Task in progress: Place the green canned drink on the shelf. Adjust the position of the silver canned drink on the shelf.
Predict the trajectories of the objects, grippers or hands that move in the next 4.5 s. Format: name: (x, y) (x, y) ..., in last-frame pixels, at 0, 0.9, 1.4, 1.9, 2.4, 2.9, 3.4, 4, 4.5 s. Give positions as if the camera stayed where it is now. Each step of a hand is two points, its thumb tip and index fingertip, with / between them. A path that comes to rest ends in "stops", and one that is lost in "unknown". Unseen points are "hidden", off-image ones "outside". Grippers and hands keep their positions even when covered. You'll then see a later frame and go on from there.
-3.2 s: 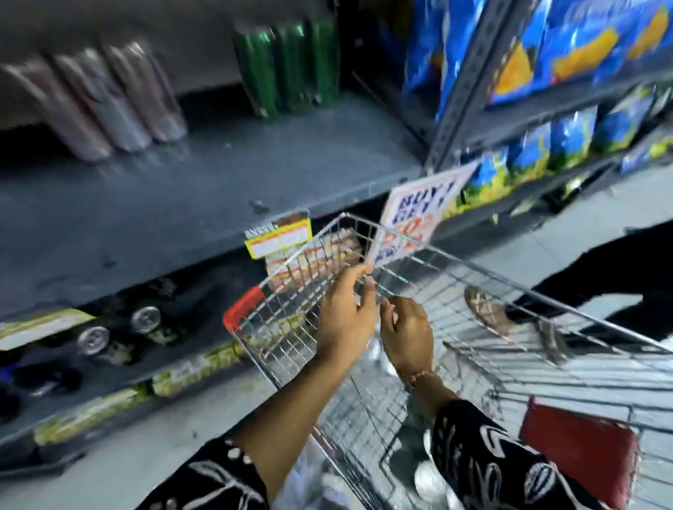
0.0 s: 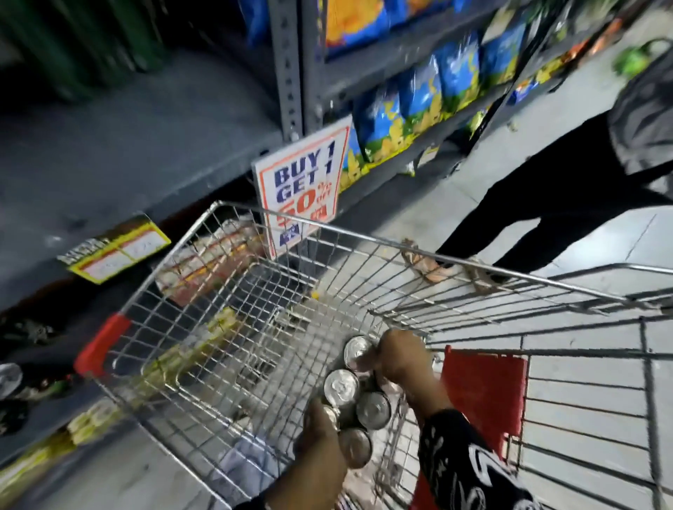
six-pack of green cans: (357, 400) (35, 69) (28, 72) (98, 67) (119, 80) (102, 75) (65, 77) stops
right hand: (367, 357)/(387, 350) (128, 45)/(154, 80) (109, 37)/(159, 58) (185, 5)/(184, 24) (203, 37)/(202, 29) (152, 38)/(202, 33) outside outside outside

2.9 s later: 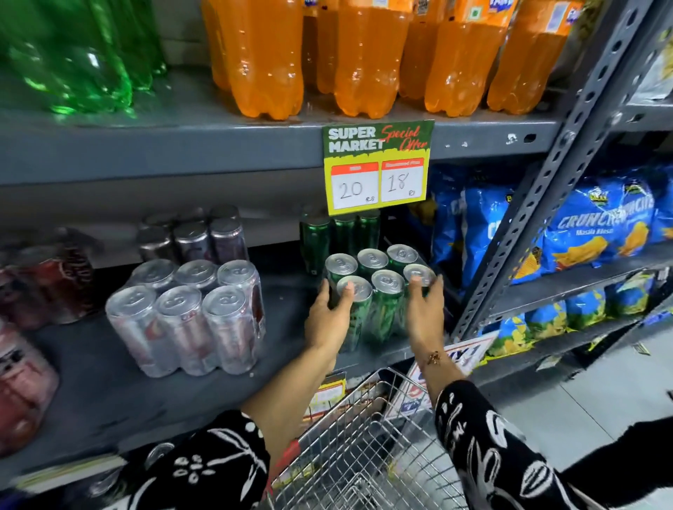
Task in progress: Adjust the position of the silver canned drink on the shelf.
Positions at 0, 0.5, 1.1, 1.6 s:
six-pack of silver cans: (189, 315) (193, 315) (195, 327) (194, 330)
left hand: (349, 283)/(330, 274) (141, 310)/(119, 298) (154, 334)/(119, 326) (155, 338)/(121, 338)
right hand: (408, 279)/(428, 274) (208, 303)/(236, 288) (210, 319)/(234, 300) (203, 321)/(233, 301)

